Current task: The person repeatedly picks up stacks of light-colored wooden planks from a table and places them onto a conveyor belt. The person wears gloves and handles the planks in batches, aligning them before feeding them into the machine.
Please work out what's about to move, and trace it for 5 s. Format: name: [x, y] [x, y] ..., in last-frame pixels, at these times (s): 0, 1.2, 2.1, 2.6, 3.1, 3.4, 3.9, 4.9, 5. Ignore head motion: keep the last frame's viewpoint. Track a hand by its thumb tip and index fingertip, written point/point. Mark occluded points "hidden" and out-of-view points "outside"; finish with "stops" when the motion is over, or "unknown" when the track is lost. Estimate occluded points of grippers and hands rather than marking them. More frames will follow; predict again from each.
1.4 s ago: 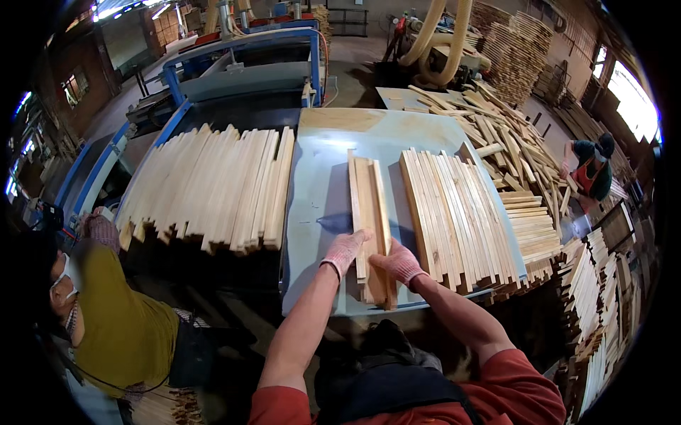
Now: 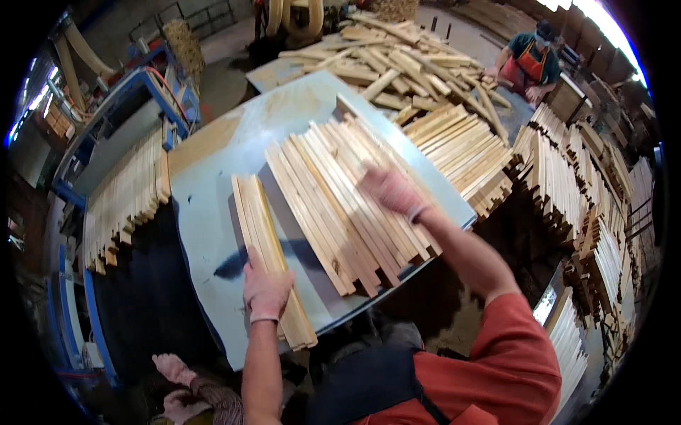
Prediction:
small bundle of wooden planks: [271, 260] [309, 214] hidden hidden hidden hidden hidden hidden hidden
batch of light wooden planks: [349, 204] [380, 190] [231, 271] [151, 298] [124, 318] stops
left hand: [291, 274]/[248, 249] [320, 225]/[304, 215] [220, 276]/[194, 269] [158, 291]/[143, 294] [123, 224]/[117, 217] [202, 205]/[213, 194] [317, 239]/[309, 243] [462, 199]/[454, 187] [463, 202]/[455, 192]
right hand: [357, 185]/[366, 171] [421, 139]/[436, 152] [308, 224]/[319, 225] [202, 284]/[216, 272] [175, 288]/[177, 285] [298, 278]/[293, 258] [390, 306]/[386, 302] [478, 379]/[469, 386] [472, 379]/[463, 384]

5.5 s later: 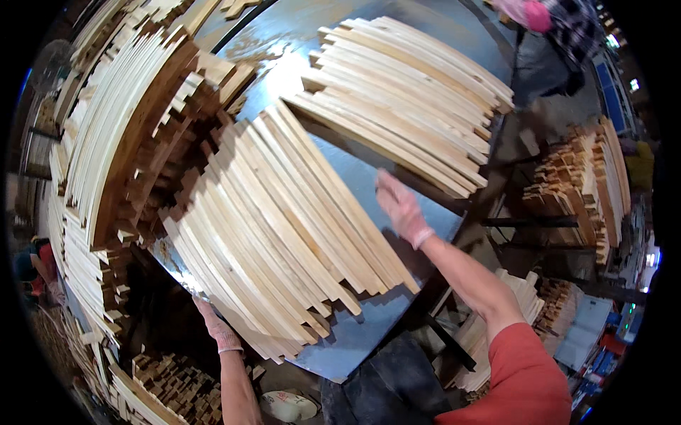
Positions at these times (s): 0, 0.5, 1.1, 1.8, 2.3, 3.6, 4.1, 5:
batch of light wooden planks: [279, 234] [303, 275] [334, 348] outside outside outside outside outside
left hand: [200, 301]/[200, 290] [258, 313]/[265, 301] [328, 367]/[326, 349] outside/[334, 415] outside outside outside outside
right hand: [379, 198]/[381, 176] [388, 225]/[381, 208] [412, 240]/[407, 237] [253, 366]/[250, 358] [262, 402]/[259, 395] outside outside [298, 420]/[296, 413]

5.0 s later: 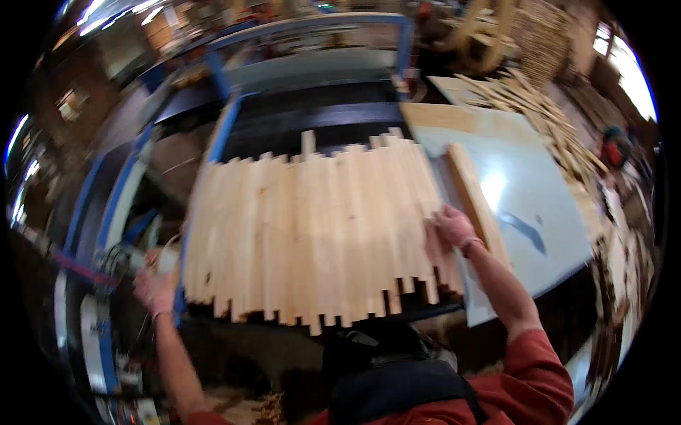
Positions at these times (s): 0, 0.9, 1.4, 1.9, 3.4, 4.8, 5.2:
batch of light wooden planks: [372, 228] [340, 116] stops
batch of knotty wooden planks: hidden [601, 239] [601, 239] [601, 239] [591, 231] [550, 243] [515, 239]
left hand: [166, 275]/[144, 271] [396, 355]/[409, 344] [469, 309]/[473, 306] [500, 274]/[496, 275] [534, 235]/[527, 220] [491, 265]/[469, 250] [459, 243]/[434, 238]
right hand: [437, 215]/[440, 221] [439, 294]/[435, 274] [492, 330]/[486, 319] [499, 320]/[492, 316] [565, 270]/[558, 287] [532, 219]/[531, 224] [510, 214]/[517, 215]

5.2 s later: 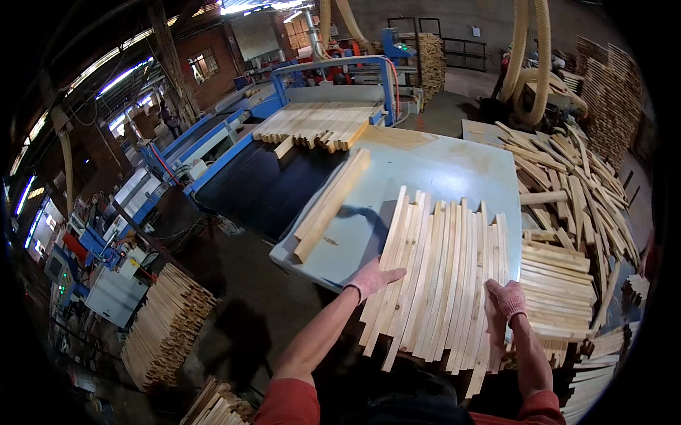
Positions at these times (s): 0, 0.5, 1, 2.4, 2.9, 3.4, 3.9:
narrow bundle of wooden planks: [332, 204] [342, 183] [358, 218] [351, 204] hidden hidden hidden
batch of knotty wooden planks: [438, 285] [423, 251] [430, 240] [379, 225] stops
left hand: [406, 274]/[394, 262] [357, 217]/[336, 198] [387, 231]/[368, 216] [389, 336]/[406, 327] [379, 298]/[389, 298] [374, 319]/[380, 312] [313, 342]/[306, 347]
right hand: [492, 284]/[507, 295] [481, 265]/[497, 282] [503, 246]/[515, 260] [411, 424]/[407, 424] [369, 405]/[375, 405] [357, 389]/[353, 390] [374, 424]/outside

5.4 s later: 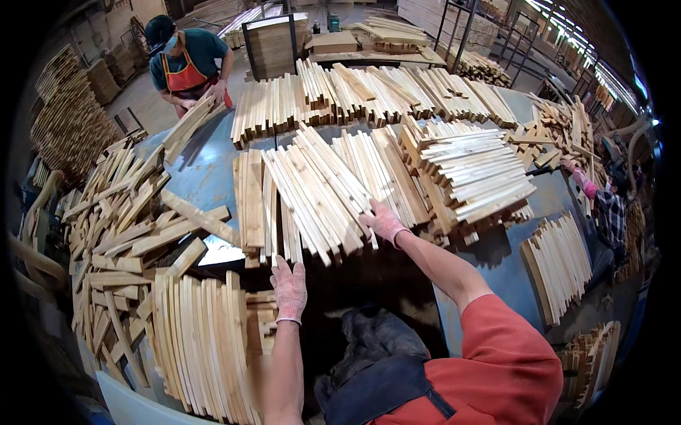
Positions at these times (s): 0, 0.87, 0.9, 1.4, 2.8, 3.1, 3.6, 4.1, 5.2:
batch of pale wooden planks: [317, 193] [305, 190] [302, 192] [336, 330] outside outside outside outside hidden
left hand: [303, 269]/[279, 261] [306, 271]/[284, 267] [308, 273]/[285, 268] [321, 273]/[281, 285] [260, 410]/[241, 419] outside outside outside outside
right hand: [363, 223]/[374, 206] [335, 217]/[356, 222] [334, 219]/[355, 223] [316, 202]/[322, 197] [256, 336]/[255, 314] [254, 344]/[257, 321] [259, 365]/[258, 346] outside outside

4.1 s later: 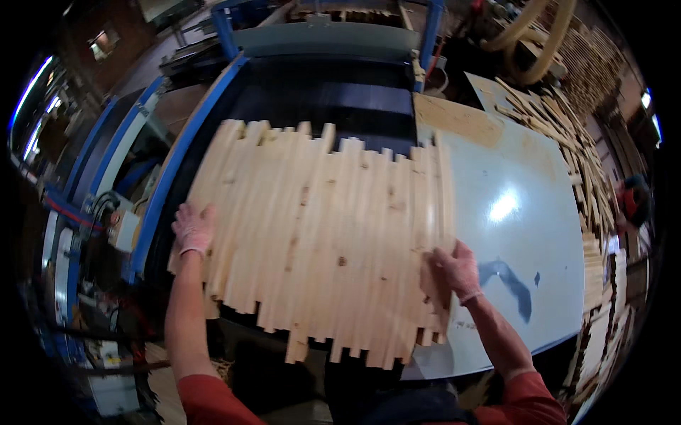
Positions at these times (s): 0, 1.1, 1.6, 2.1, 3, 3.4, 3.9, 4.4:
batch of knotty wooden planks: [271, 228] [339, 86] hidden hidden hidden hidden hidden hidden
wide batch of pale wooden planks: [583, 306] [583, 306] [583, 306] [583, 306] [583, 306] [580, 288] [581, 291] [574, 294]
left hand: [210, 210]/[188, 205] [342, 129]/[342, 115] [461, 307]/[460, 307] [502, 289]/[497, 289] [509, 232]/[505, 216] [518, 238]/[509, 231] [508, 245]/[501, 238] [523, 251]/[511, 252]
right hand: [434, 250]/[439, 250] [388, 262]/[384, 261] [441, 348]/[432, 343] [462, 349]/[457, 348] [515, 328]/[502, 324] [518, 328]/[508, 325] [503, 342]/[495, 338] [517, 341]/[505, 338]

